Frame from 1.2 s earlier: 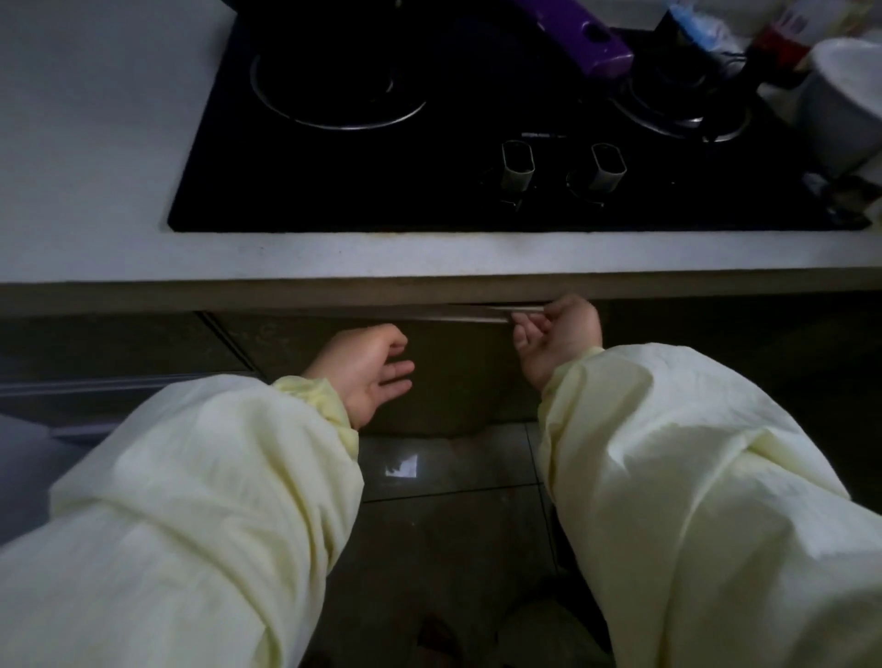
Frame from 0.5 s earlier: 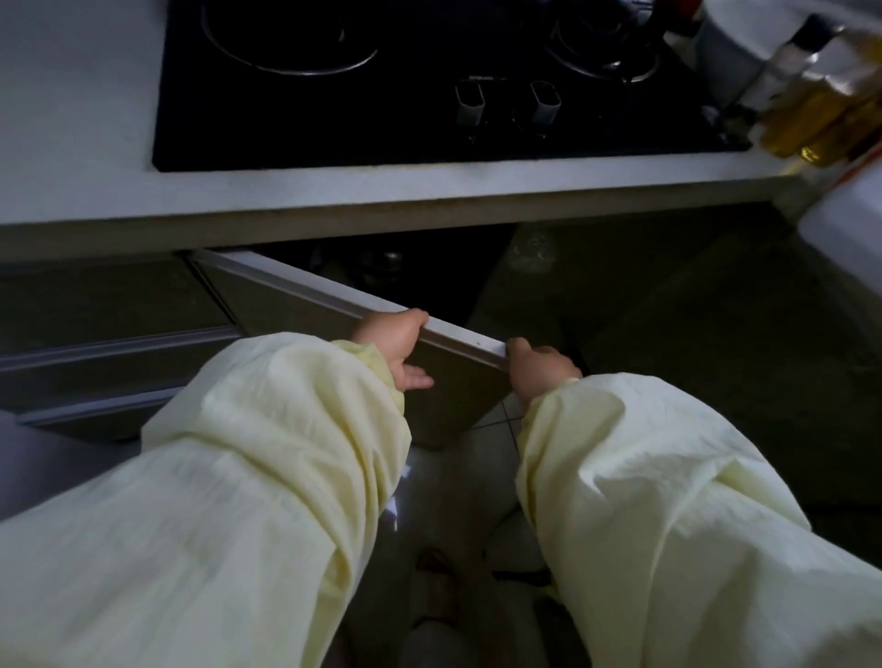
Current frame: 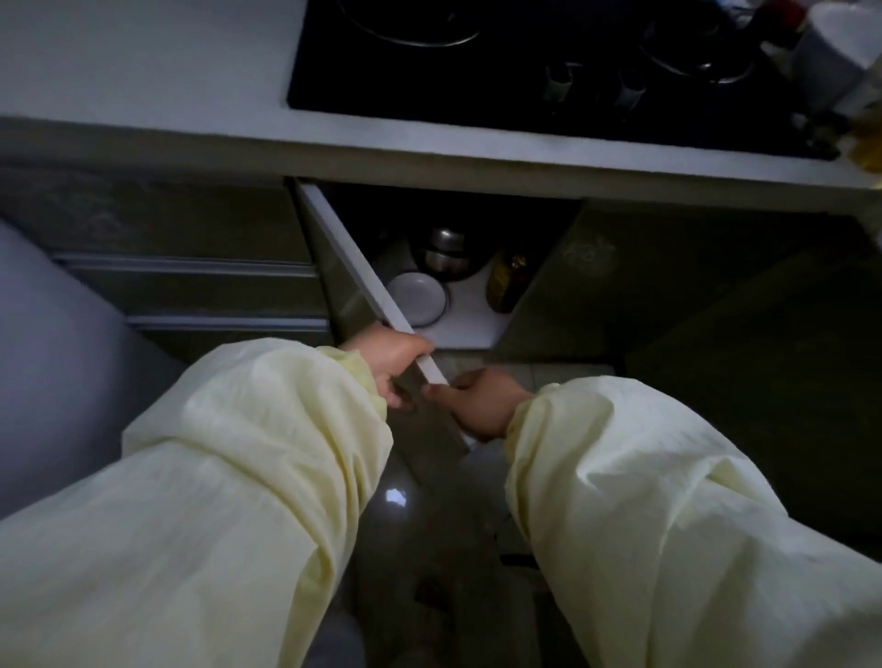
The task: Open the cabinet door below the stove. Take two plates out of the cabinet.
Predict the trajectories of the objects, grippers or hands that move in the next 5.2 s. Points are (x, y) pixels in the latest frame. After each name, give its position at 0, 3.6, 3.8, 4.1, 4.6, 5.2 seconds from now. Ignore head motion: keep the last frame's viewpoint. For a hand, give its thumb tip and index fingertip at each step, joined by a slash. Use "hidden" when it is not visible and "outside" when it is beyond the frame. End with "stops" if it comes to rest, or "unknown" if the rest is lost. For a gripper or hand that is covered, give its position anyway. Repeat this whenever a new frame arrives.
olive cabinet door with silver edge: (364, 320) (248, 316) stops
white plate with dark rim: (415, 298) (412, 315) (417, 316) (425, 314) (436, 304) (312, 280)
white plate with floral pattern: hidden hidden (419, 322) (427, 320) (439, 316) (344, 288)
left hand: (432, 347)/(422, 345) (375, 342)/(378, 345) (390, 334)/(377, 331) (400, 327)/(384, 329) (379, 349)/(382, 354) (217, 318)/(232, 327)
right hand: (419, 382)/(440, 412) (421, 336)/(425, 339) (440, 339)/(436, 342) (453, 348)/(446, 345) (489, 357)/(473, 351) (433, 351)/(407, 350)

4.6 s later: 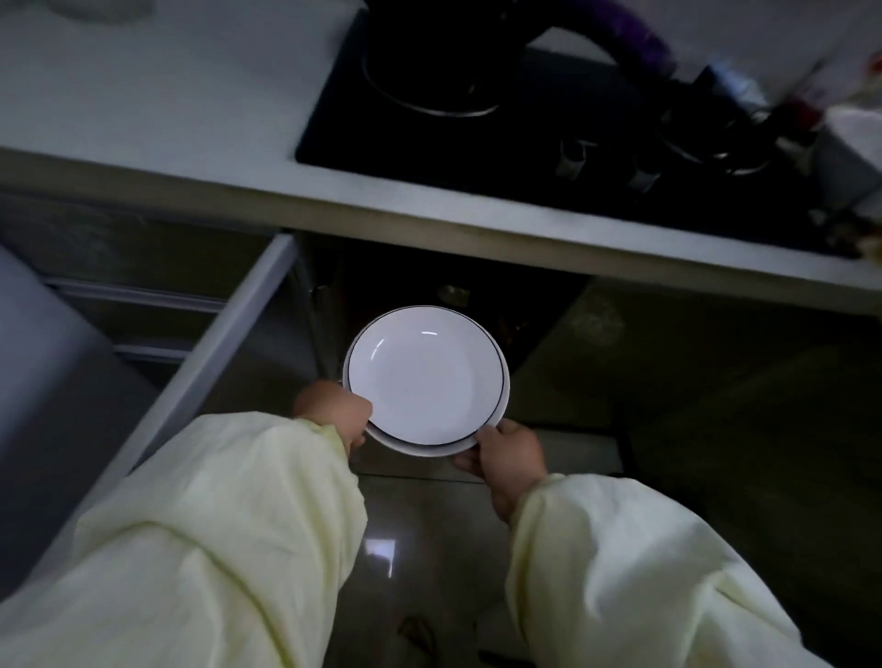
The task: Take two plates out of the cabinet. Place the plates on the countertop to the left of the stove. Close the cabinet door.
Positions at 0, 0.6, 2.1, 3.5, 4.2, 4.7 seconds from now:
olive cabinet door with silver edge: (227, 379) (227, 379) (227, 379) (227, 379) (310, 421) (382, 374)
white plate with dark rim: (425, 375) (343, 322) (43, 126) (52, 75) stops
white plate with floral pattern: (427, 387) (342, 346) (237, 96) (233, 68) stops
left hand: (358, 416)/(360, 423) (153, 393)/(174, 399) outside (101, 335)/(108, 335) (243, 464)/(249, 479) (467, 391)/(478, 388)
right hand: (479, 436)/(462, 427) (405, 446)/(373, 443) (255, 126)/(243, 110) (250, 172)/(233, 179) (330, 448)/(327, 459) (511, 420)/(511, 444)

